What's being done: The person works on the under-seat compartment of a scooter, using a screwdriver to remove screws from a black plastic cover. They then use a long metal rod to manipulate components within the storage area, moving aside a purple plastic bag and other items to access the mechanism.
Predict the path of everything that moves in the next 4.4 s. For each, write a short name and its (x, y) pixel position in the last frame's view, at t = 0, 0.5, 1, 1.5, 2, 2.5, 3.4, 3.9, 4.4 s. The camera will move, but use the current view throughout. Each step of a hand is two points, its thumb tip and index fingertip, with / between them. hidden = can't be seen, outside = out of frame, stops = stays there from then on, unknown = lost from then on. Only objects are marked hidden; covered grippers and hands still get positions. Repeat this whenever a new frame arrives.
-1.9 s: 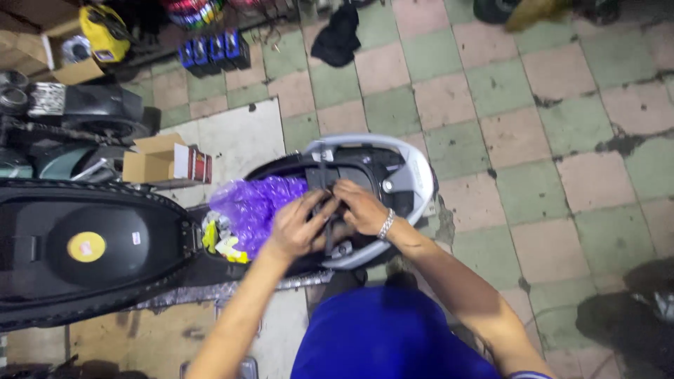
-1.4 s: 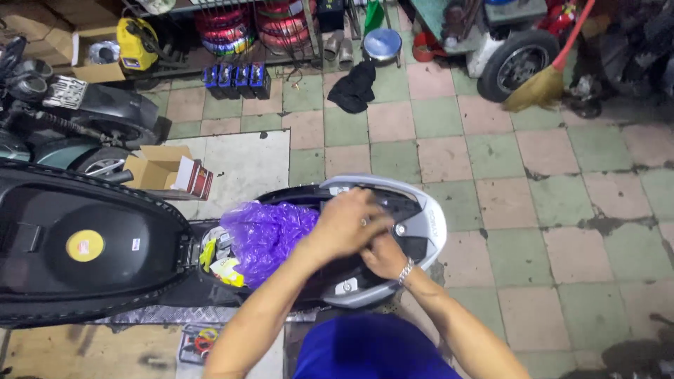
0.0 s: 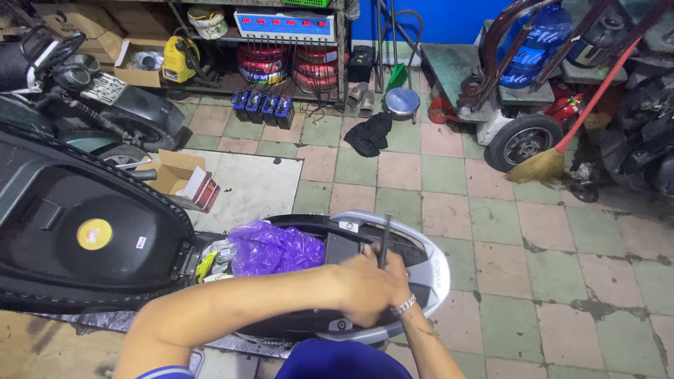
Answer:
black T-handle wrench: (383, 251) (379, 249) (378, 253) (376, 259) (390, 272) (375, 274) (373, 283) (356, 274) (359, 226)
left hand: (373, 303)/(376, 290) (374, 300)/(374, 294) (367, 315)/(369, 301) (360, 296)/(359, 290) (376, 259)/(363, 253) (388, 283)/(365, 263) (348, 272)/(351, 264) (367, 280)/(369, 271) (365, 240)/(365, 238)
right hand: (365, 250)/(368, 264) (359, 258)/(362, 258) (363, 261)/(369, 260) (354, 246)/(355, 257) (368, 257)/(369, 269) (359, 290)/(364, 275) (374, 285)/(378, 265) (363, 263)/(381, 254) (354, 222)/(370, 218)

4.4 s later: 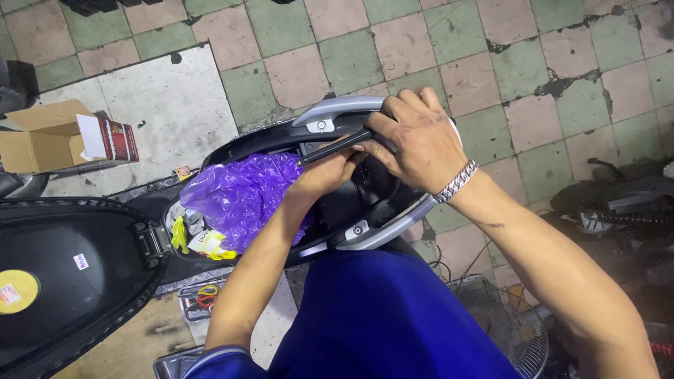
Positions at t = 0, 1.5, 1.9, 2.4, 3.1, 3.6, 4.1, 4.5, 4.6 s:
black T-handle wrench: (356, 139) (380, 139) (377, 150) (379, 147) (379, 140) (375, 91) (406, 124) (404, 143) (406, 140)
left hand: (366, 149)/(363, 144) (368, 157)/(367, 154) (371, 160)/(367, 143) (367, 153)/(369, 155) (396, 150)/(345, 112) (396, 117)/(373, 87) (427, 131)/(411, 109) (382, 176)/(378, 141) (320, 205)/(304, 172)
right hand: (357, 145)/(374, 127) (357, 149)/(378, 135) (371, 148)/(383, 140) (377, 148)/(385, 142) (374, 143)/(387, 148) (361, 137)/(360, 122) (365, 143)/(380, 115) (376, 156)/(378, 154) (379, 153)/(381, 150)

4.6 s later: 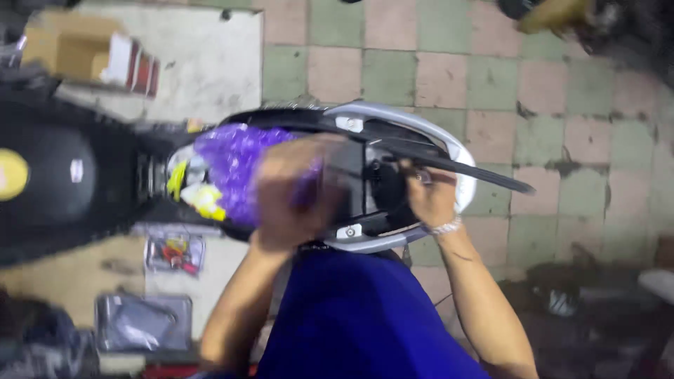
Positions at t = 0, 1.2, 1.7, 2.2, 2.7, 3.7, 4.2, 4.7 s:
black T-handle wrench: (432, 165) (323, 202) (300, 190) (286, 167) (288, 166) (249, 138) (222, 152) (229, 156)
purple plastic bag: (238, 168) (271, 183) (286, 186) (237, 183) stops
yellow and white packet: (203, 200) (203, 200) (203, 200) (203, 200) (203, 200) (230, 186) (237, 185) (252, 174)
grey and neon-yellow cloth: (178, 176) (178, 176) (178, 176) (170, 171) (199, 158) (189, 139) stops
clear plastic bottle: hidden (202, 161) (202, 161) (202, 161) (229, 156) (240, 140) stops
left hand: (348, 194)/(343, 159) (289, 209)/(281, 177) (290, 201)/(295, 188) (192, 172)/(158, 162) (215, 152)/(209, 159) (219, 159)/(208, 167) (223, 166)/(222, 167) (242, 189)/(245, 190)
right hand: (403, 169)/(405, 167) (335, 201)/(335, 210) (305, 188)/(308, 197) (289, 169)/(291, 172) (296, 164)/(298, 167) (243, 136)/(243, 138) (209, 148)/(214, 148) (217, 151)/(223, 155)

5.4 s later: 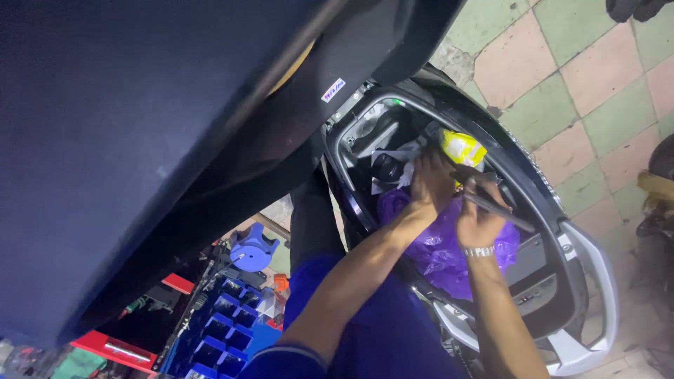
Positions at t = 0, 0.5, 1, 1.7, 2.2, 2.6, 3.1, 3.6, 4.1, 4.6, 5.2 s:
black T-handle wrench: (474, 192) (465, 183) (461, 180) (463, 185) (470, 192) (470, 186) (466, 182) (460, 178) (462, 171) (428, 170) (428, 176)
left hand: (448, 171)/(438, 157) (371, 109)/(367, 118) (373, 108)/(369, 116) (378, 189)/(373, 185) (359, 144)/(360, 147) (356, 131)/(355, 135) (378, 136)/(370, 139) (378, 119)/(377, 130) (379, 117)/(377, 127) (361, 119)/(363, 121) (358, 121)/(364, 119)
right hand: (472, 200)/(473, 193) (471, 183)/(464, 185) (468, 182)/(463, 187) (470, 185)/(465, 188) (476, 189)/(470, 190) (476, 188)/(469, 188) (483, 189)/(476, 188) (488, 184)/(477, 183) (483, 172)/(471, 171) (421, 162)/(419, 158) (424, 162)/(420, 160)

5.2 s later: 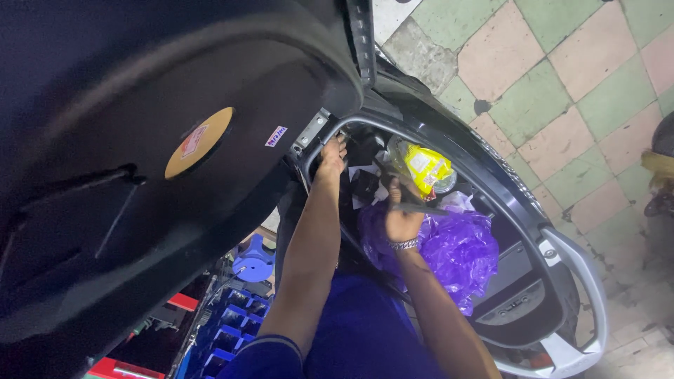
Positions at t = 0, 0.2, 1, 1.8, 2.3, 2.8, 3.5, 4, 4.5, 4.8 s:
black T-handle wrench: (398, 195) (392, 192) (369, 191) (372, 180) (387, 174) (375, 181) (387, 176) (388, 172) (398, 164) (382, 169)
left hand: (337, 134)/(342, 131) (335, 134)/(338, 129) (342, 139)/(344, 149) (350, 144)/(344, 155) (358, 136)/(352, 152) (359, 137)/(352, 153) (358, 139)/(353, 153) (368, 139)/(358, 154) (371, 136)/(362, 151) (364, 140)/(357, 152)
right hand: (392, 182)/(389, 180) (385, 181)/(385, 177) (364, 178)/(364, 171) (358, 162)/(370, 160) (357, 157)/(366, 157) (350, 157)/(366, 158) (351, 155)/(367, 155) (355, 190)/(375, 180) (393, 201)/(390, 191) (384, 185)/(399, 185)

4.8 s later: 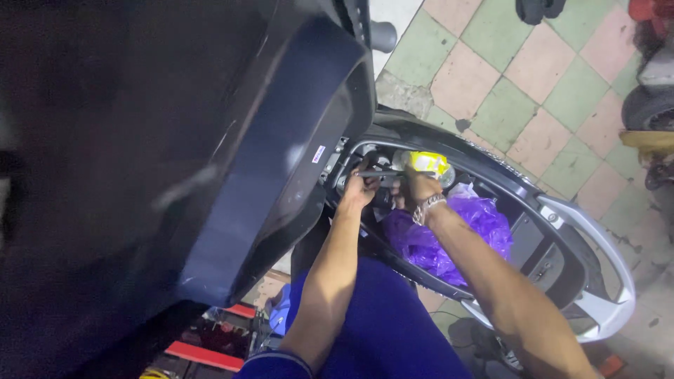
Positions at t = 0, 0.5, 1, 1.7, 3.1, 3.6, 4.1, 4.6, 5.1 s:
black T-handle wrench: (390, 174) (395, 178) (398, 179) (387, 181) (405, 204) (435, 250) (428, 247) (374, 242) (345, 230)
left hand: (370, 158)/(367, 168) (372, 156)/(376, 161) (371, 155)/(371, 164) (372, 154)/(373, 164) (362, 201)/(356, 198) (366, 195)/(364, 188) (365, 189)/(357, 185) (352, 186)/(342, 182) (329, 188)/(320, 186)
right hand: (395, 180)/(406, 181) (396, 186)/(407, 182) (399, 174)/(410, 180) (403, 185)/(411, 168) (415, 220)/(415, 215) (467, 273)/(461, 281) (451, 281)/(447, 279) (384, 282)/(386, 259) (358, 258)/(359, 240)

